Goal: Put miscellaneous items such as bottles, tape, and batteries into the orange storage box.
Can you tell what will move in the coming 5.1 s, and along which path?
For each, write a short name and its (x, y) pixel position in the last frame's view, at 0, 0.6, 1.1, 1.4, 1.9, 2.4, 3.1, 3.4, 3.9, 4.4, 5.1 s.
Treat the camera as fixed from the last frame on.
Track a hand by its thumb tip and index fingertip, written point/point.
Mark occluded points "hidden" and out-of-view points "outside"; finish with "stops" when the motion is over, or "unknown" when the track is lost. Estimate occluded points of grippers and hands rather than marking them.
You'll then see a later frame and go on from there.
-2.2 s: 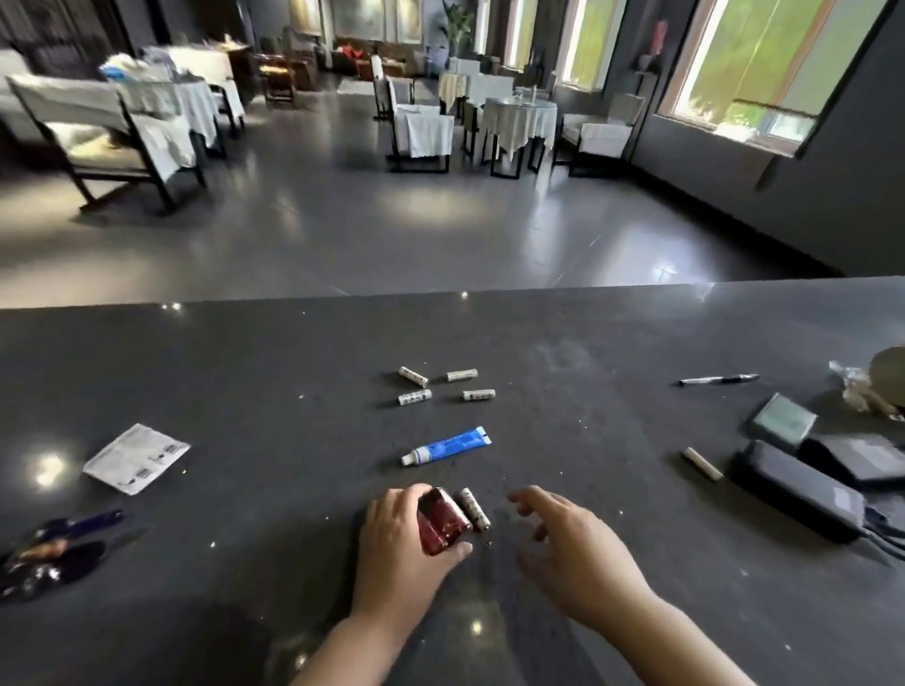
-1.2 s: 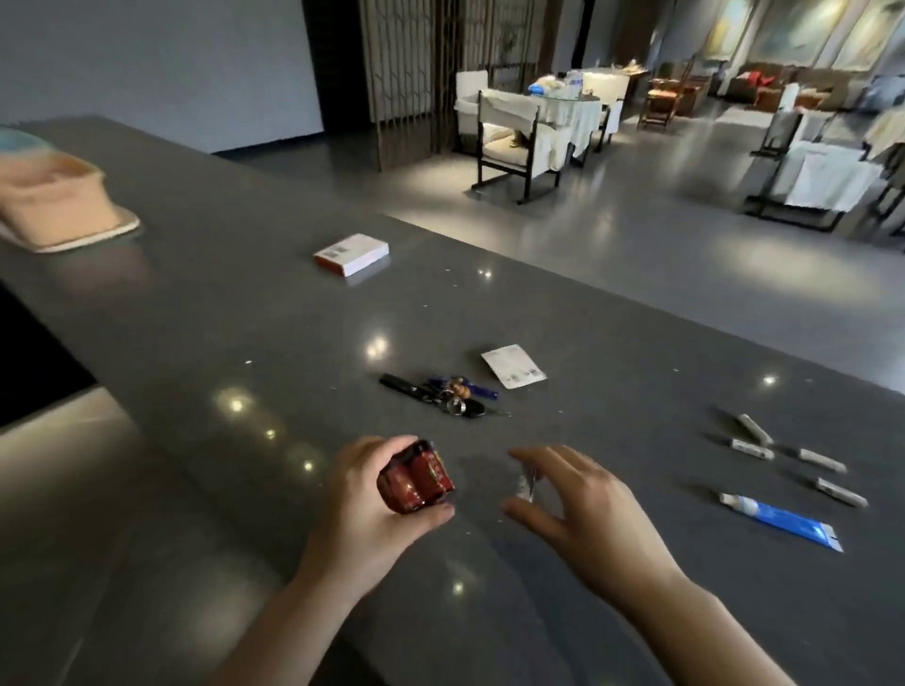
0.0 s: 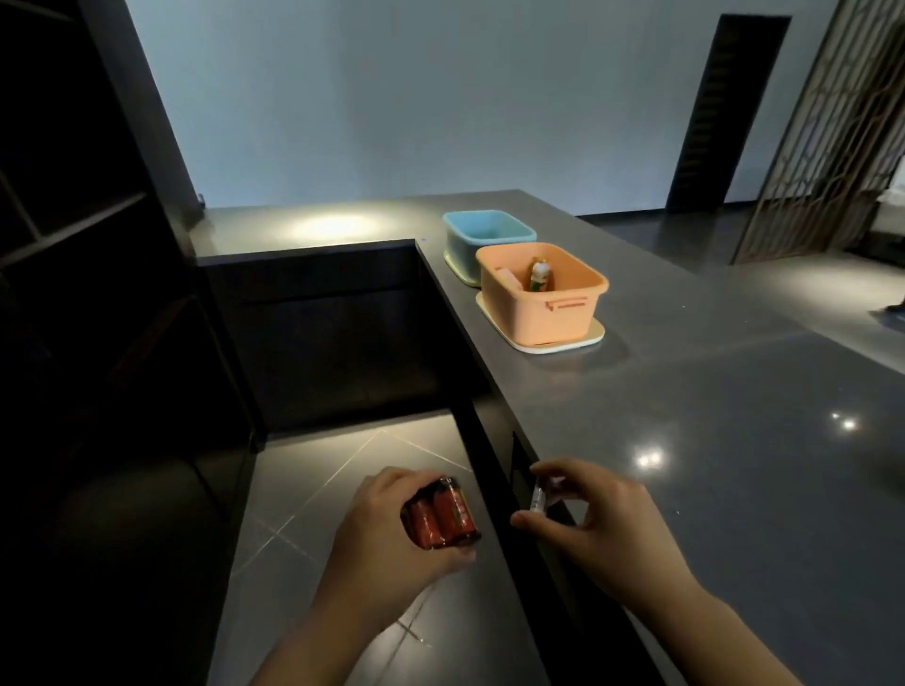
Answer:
red battery pack: (440, 515) (405, 324) (450, 269) (484, 237) (528, 256) (528, 268) (521, 270) (518, 271) (513, 272) (513, 272) hidden
single white battery: (539, 495) (477, 303) (531, 252) (547, 240) (548, 233) (545, 228) (540, 242) (540, 268) (524, 289) (519, 288) hidden
left hand: (480, 564)/(454, 485) (418, 349)/(414, 311) (460, 290)/(462, 259) (489, 258)/(494, 227) (520, 269)/(544, 259) (520, 278)/(541, 278) (520, 281)/(521, 291) (516, 282)/(515, 291) (538, 267)/(540, 274) (541, 265)/(542, 272) (566, 285)/(570, 292)
right hand: (512, 527)/(525, 476) (463, 317)/(480, 301) (519, 263)/(540, 256) (536, 250)/(559, 244) (537, 247)/(556, 239) (535, 241)/(554, 239) (531, 256)/(549, 251) (529, 280)/(548, 279) (516, 302)/(529, 298) (546, 279)/(556, 273) (547, 313)/(570, 305)

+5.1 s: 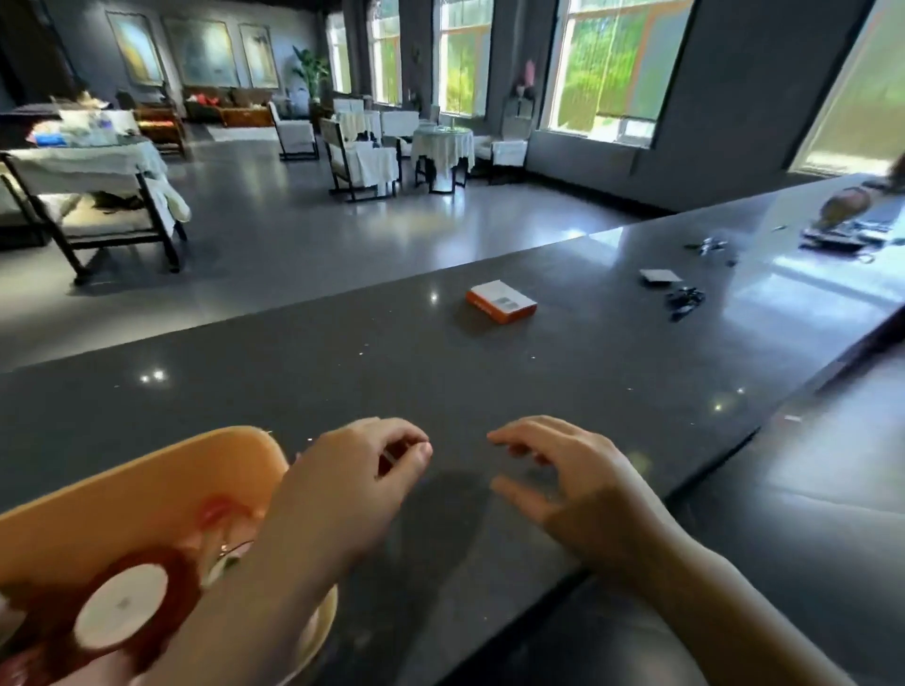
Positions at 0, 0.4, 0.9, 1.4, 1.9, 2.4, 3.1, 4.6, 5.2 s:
left hand: (429, 445)/(434, 445) (764, 446)/(771, 453) (813, 341)/(816, 344) (860, 305)/(864, 306) (861, 281)/(869, 279) (775, 255)/(779, 253) (708, 246)/(691, 235) (704, 252)/(693, 242) (715, 246)/(699, 237)
right hand: (492, 489)/(485, 445) (890, 490)/(872, 456) (899, 368)/(891, 351) outside outside (843, 255)/(833, 250) (729, 244)/(715, 229) (721, 252)/(701, 240) (730, 244)/(718, 235)

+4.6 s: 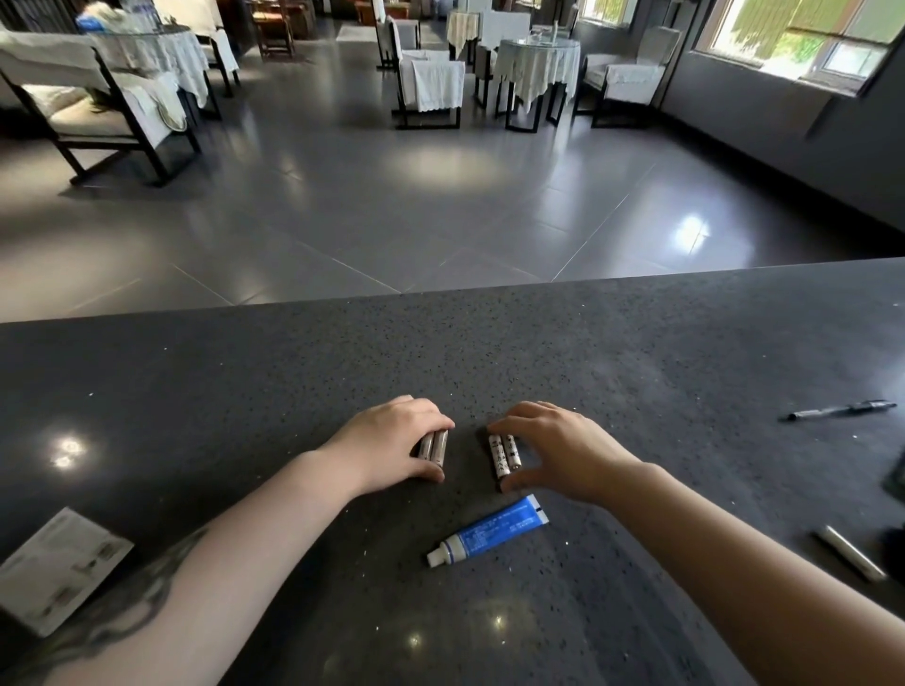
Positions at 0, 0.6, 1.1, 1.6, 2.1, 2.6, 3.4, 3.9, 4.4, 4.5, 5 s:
pair of white batteries: (433, 448) (402, 456) outside hidden hidden hidden hidden hidden hidden hidden hidden
pair of white batteries: (505, 454) (502, 463) outside hidden hidden hidden hidden hidden hidden hidden hidden
left hand: (447, 467)/(459, 414) (426, 484)/(417, 429) outside unknown
right hand: (496, 484)/(479, 419) (490, 494)/(489, 438) outside unknown

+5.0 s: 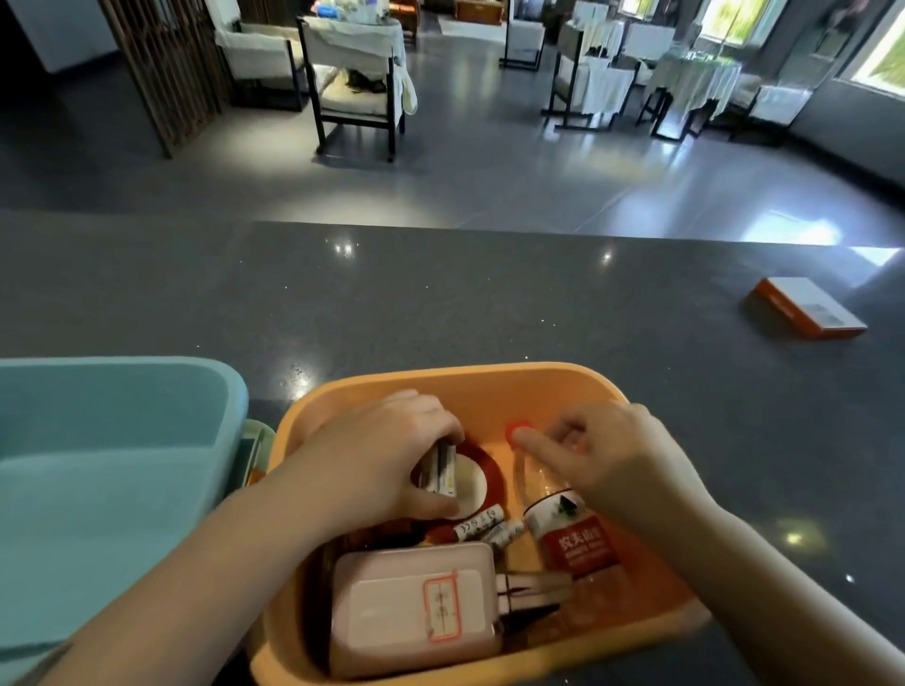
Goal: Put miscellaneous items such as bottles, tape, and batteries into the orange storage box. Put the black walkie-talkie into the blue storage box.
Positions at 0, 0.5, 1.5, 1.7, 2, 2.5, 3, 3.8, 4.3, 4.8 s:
left hand: (468, 501)/(473, 437) (442, 493)/(440, 450) (476, 507)/(533, 499) (472, 505)/(535, 490) (466, 479)/(509, 449) (539, 471)/(559, 442) outside outside outside outside
right hand: (513, 425)/(547, 457) (541, 418)/(559, 456) (540, 418)/(554, 458) (539, 420)/(550, 459) (535, 426)/(556, 465) (612, 466)/(609, 442) outside outside outside outside

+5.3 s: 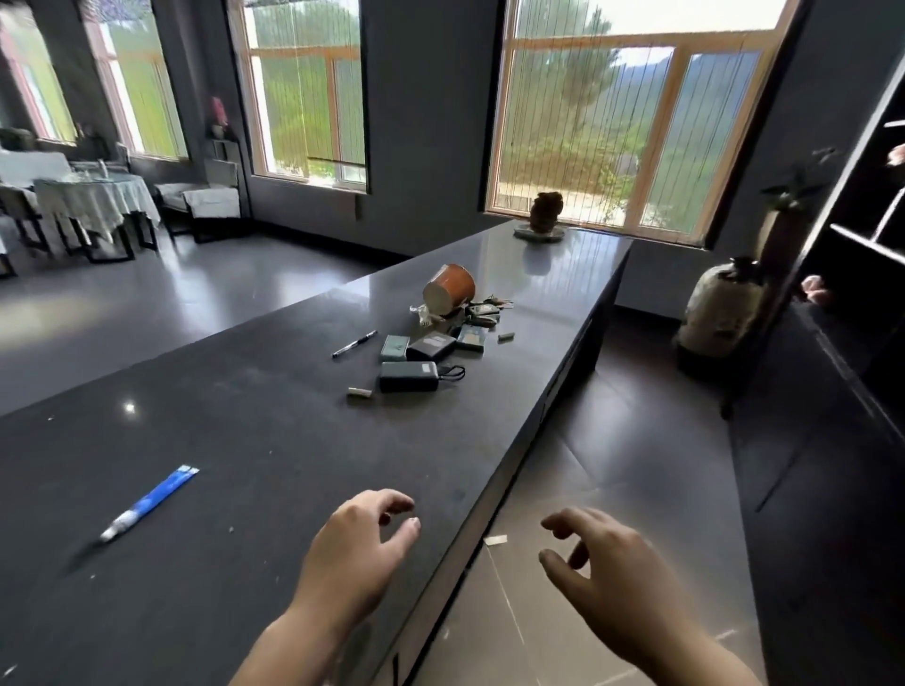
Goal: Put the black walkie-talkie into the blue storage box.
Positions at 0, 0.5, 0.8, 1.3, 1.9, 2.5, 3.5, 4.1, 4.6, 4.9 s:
black walkie-talkie with white sticker: (407, 376) (407, 376) (407, 376) (407, 376) (412, 386) (434, 401) (445, 397) (445, 397) (439, 402) (448, 417)
black walkie-talkie with red-bordered label: (431, 347) (431, 347) (431, 347) (431, 347) (429, 351) (449, 354) (466, 359) (463, 365) (469, 345) (461, 352)
left hand: (419, 520)/(421, 509) (487, 394)/(484, 388) (489, 366)/(482, 358) (435, 361)/(387, 353) (442, 367)/(390, 367) (460, 379)/(394, 400) (483, 405)/(417, 368) (483, 393)/(410, 374) (480, 397)/(411, 392) (483, 406)/(425, 399)
right hand: (532, 553)/(531, 529) (573, 418)/(570, 407) (569, 367)/(563, 360) (471, 353)/(464, 334) (428, 363)/(415, 331) (469, 369)/(421, 346) (488, 377)/(435, 345) (483, 385)/(433, 345) (494, 364)/(440, 333) (493, 374)/(427, 343)

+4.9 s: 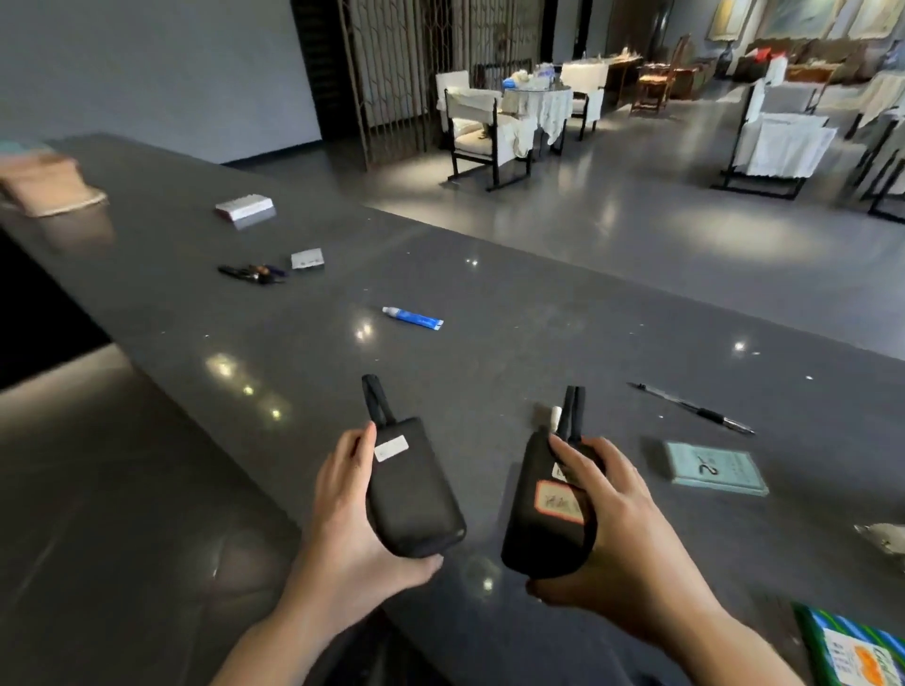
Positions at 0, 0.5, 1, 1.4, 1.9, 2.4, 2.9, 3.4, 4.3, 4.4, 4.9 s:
black walkie-talkie with white sticker: (410, 488) outside outside outside outside outside outside outside outside outside (3, 129)
black walkie-talkie with red-bordered label: (553, 505) (132, 443) (22, 342) outside outside outside outside outside (16, 166) (19, 168) (35, 162)
left hand: (444, 564)/(382, 420) (29, 583)/outside outside outside outside outside outside outside outside outside outside/(4, 121)
right hand: (535, 602)/(548, 432) (117, 529)/(127, 390) (6, 396)/(18, 302) outside outside outside outside outside (6, 173)/(31, 161) (12, 179)/(31, 164) (30, 172)/(49, 163)

